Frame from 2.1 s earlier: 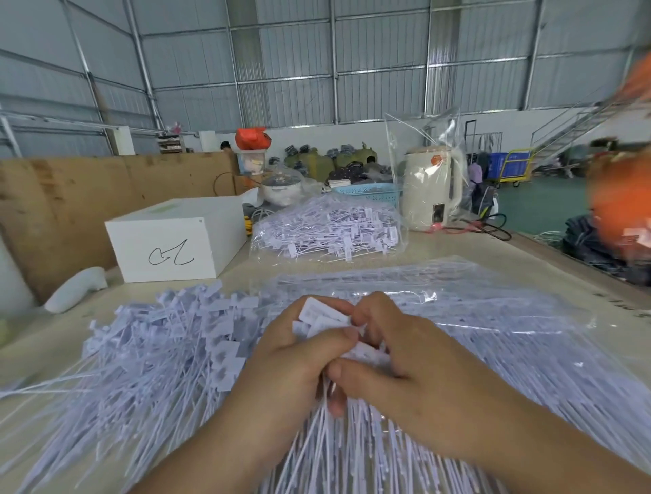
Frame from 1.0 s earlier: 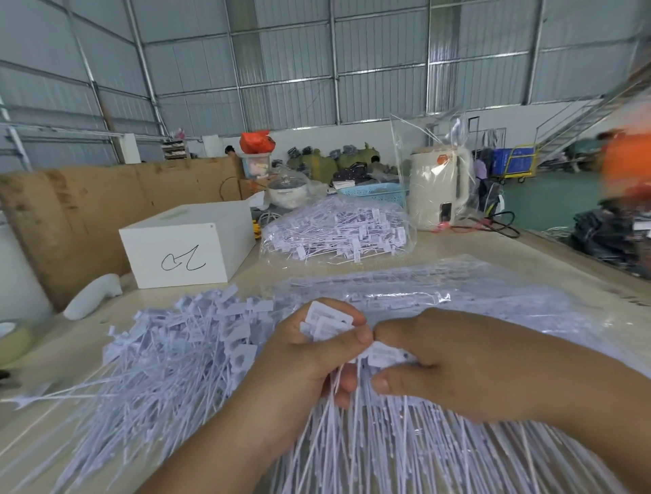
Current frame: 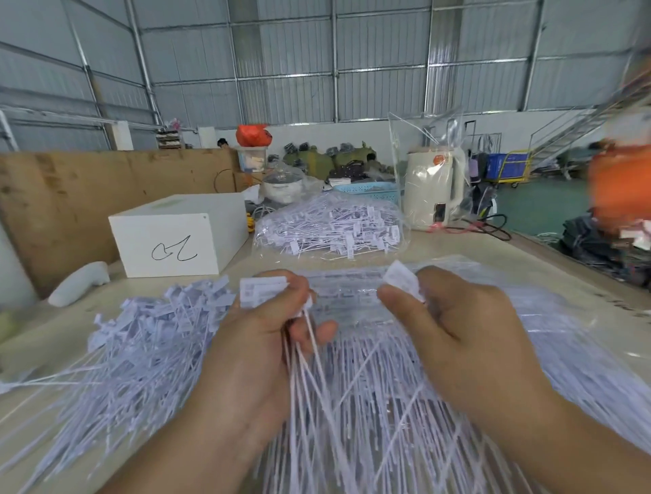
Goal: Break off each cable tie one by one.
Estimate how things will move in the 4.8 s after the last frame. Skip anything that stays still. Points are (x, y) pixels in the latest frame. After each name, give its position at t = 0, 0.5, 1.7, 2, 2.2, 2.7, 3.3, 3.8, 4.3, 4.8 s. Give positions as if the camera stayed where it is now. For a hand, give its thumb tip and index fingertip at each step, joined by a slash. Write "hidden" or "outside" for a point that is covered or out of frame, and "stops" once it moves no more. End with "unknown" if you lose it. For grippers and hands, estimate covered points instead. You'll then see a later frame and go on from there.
bunch of white cable ties: (300, 351) (342, 367) (327, 360) (318, 359) (314, 360) (295, 356) (323, 348) (316, 356) (311, 346) (283, 347)
left hand: (316, 285)/(309, 281) (383, 313)/(367, 316) (379, 342)/(371, 321) (363, 328)/(354, 314) (362, 339)/(344, 325) (356, 346)/(334, 320) (377, 335)/(367, 325) (353, 335)/(340, 349) (346, 307)/(337, 321) (304, 274)/(310, 289)
right hand: (377, 284)/(427, 331) (357, 359)/(362, 351) (343, 356)/(345, 376) (345, 355)/(349, 364) (345, 359)/(348, 364) (355, 365)/(387, 374) (353, 349)/(356, 345) (353, 355)/(381, 380) (351, 356)/(329, 369) (375, 338)/(394, 349)

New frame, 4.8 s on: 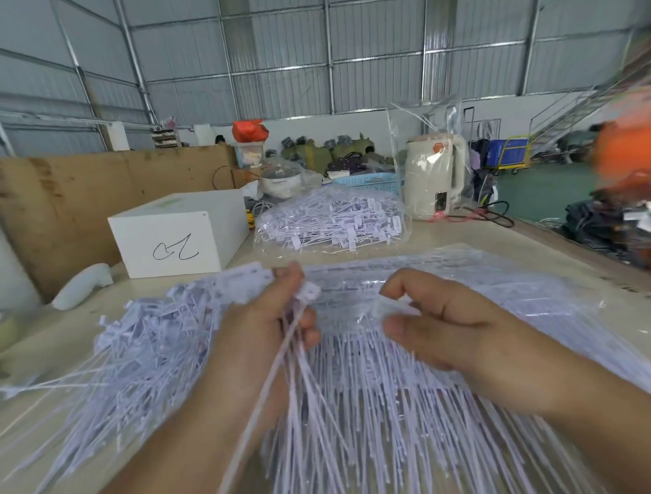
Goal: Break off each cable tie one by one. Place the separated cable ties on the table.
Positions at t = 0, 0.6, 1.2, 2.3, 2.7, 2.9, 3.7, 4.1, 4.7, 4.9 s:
bunch of white cable ties: (290, 341) (341, 346) (325, 353) (314, 346) (322, 330) (348, 315) (234, 334) (234, 338) hidden hidden
row of white cable ties: hidden hidden hidden hidden hidden hidden (356, 352) (356, 352) (371, 340) (365, 344)
left hand: (307, 267)/(314, 282) (411, 334)/(396, 312) (373, 328)/(349, 343) (368, 303)/(346, 341) (361, 293)/(338, 260) (377, 307)/(326, 258) (240, 304)/(222, 298) (256, 307)/(257, 304) (363, 341)/(350, 302) (337, 331)/(331, 294)
right hand: (382, 329)/(402, 339) (366, 333)/(353, 323) (371, 359)/(425, 379) (356, 323)/(344, 286) (291, 442)/(282, 427) unknown

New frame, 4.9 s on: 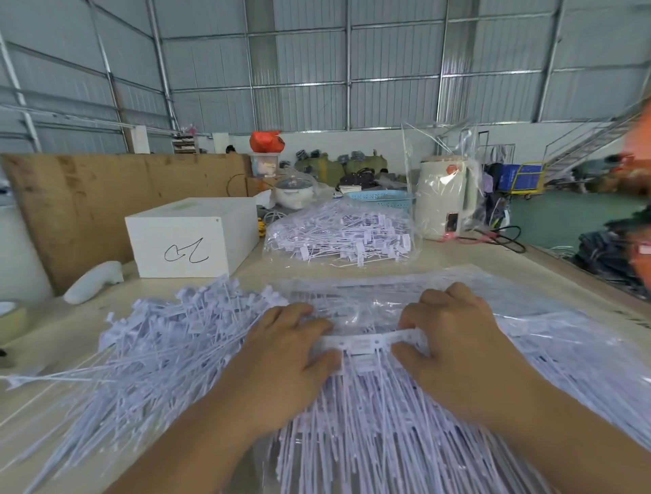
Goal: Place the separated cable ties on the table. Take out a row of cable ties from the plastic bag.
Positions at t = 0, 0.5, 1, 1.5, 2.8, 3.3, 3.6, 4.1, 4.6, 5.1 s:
row of white cable ties: (371, 362) (368, 343) (373, 350) (382, 363) (383, 343) (368, 341) (361, 332) (352, 321) (359, 320) (361, 322)
flat clear plastic bag of cable tie rows: (498, 321) (498, 321) (498, 321) (498, 321) (515, 311) (488, 313) (478, 313) (481, 322) (485, 322) (475, 323)
left hand: (343, 346)/(339, 307) (327, 309)/(334, 317) (316, 315)/(333, 295) (378, 348)/(376, 341) (383, 339)/(378, 293) (359, 339)/(374, 313) (331, 313)/(334, 294) (292, 288)/(292, 278) (310, 285)/(310, 271) (388, 335)/(357, 275)
right hand: (389, 335)/(394, 331) (398, 311)/(410, 325) (388, 337)/(423, 341) (391, 352)/(411, 360) (401, 333)/(410, 299) (370, 345)/(374, 294) (402, 320)/(408, 310) (415, 316)/(425, 309) (420, 322)/(426, 306) (410, 327)/(411, 307)

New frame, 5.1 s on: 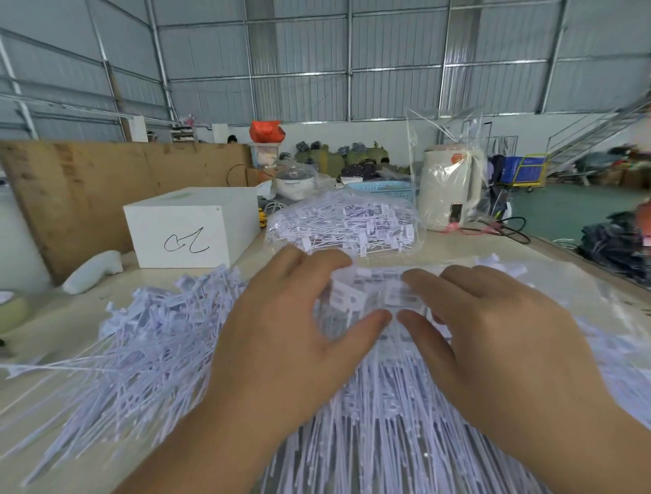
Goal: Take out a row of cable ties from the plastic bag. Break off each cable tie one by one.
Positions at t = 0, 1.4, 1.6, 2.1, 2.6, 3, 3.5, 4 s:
row of white cable ties: (368, 311) (362, 316) (363, 324) (349, 332) (350, 342) (359, 297) (355, 350) (373, 332)
flat clear plastic bag of cable tie rows: (488, 311) (508, 307) (509, 315) (491, 320) stops
left hand: (398, 323)/(365, 261) (389, 289)/(361, 274) (337, 258)/(359, 280) (298, 271)/(303, 257) (278, 276)/(286, 269) (258, 270)/(254, 268) (360, 334)/(367, 327) (361, 297)/(376, 309)
right hand: (418, 316)/(419, 295) (407, 326)/(387, 284) (382, 315)/(389, 302) (455, 333)/(394, 317) (423, 312)/(395, 319) (453, 248)/(448, 247) (353, 339)/(340, 336) (366, 309)/(385, 331)

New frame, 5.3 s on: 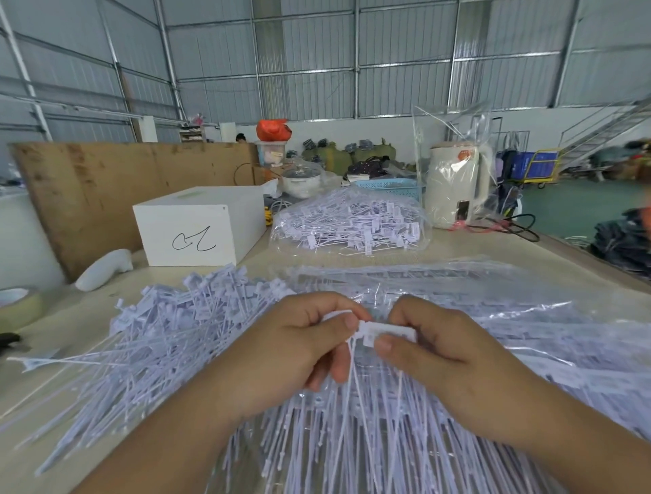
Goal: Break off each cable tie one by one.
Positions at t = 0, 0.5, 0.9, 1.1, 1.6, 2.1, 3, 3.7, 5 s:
row of white cable ties: (364, 351) (367, 354) (358, 333) (361, 331) (381, 358) (381, 359) (392, 356) (379, 367) (302, 330)
left hand: (356, 314)/(376, 329) (354, 304)/(376, 328) (310, 283)/(331, 284) (334, 271)/(359, 286) (380, 318)/(406, 310) (396, 322)/(401, 321) (378, 332)/(408, 318) (411, 347)/(425, 330) (350, 305)/(348, 296)
right hand: (369, 339)/(397, 357) (376, 326)/(394, 352) (413, 272)/(413, 315) (403, 307)/(405, 336) (369, 343)/(364, 360) (385, 349)/(405, 374) (371, 346)/(352, 322) (373, 358)/(344, 300) (302, 379)/(378, 375)

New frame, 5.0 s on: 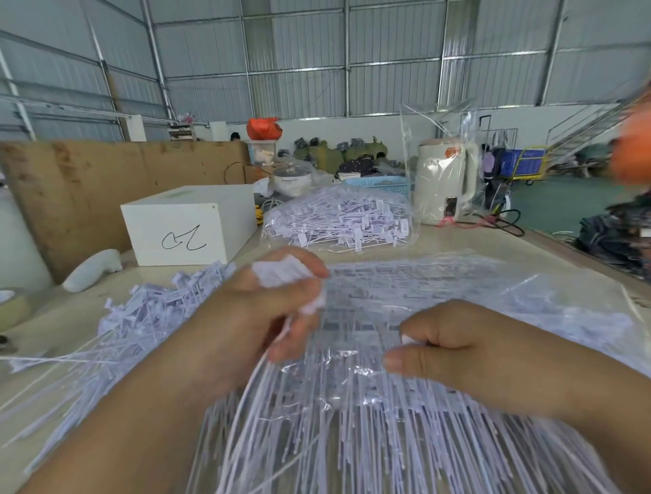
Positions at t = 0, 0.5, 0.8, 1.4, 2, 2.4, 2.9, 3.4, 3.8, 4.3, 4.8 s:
row of white cable ties: (285, 321) (359, 340) (366, 337) (364, 338) (320, 326) (339, 340) (344, 337) (343, 335) (359, 346) (337, 334) (346, 340)
left hand: (333, 296)/(330, 288) (377, 312)/(387, 300) (394, 331)/(402, 319) (395, 323)/(393, 308) (309, 280)/(319, 267) (376, 322)/(370, 302) (367, 309)/(369, 310) (350, 287)/(351, 296) (397, 315)/(386, 311) (352, 314)/(346, 289) (372, 315)/(367, 309)
right hand: (284, 366)/(359, 362) (378, 306)/(365, 242) (374, 364)/(382, 224) unknown

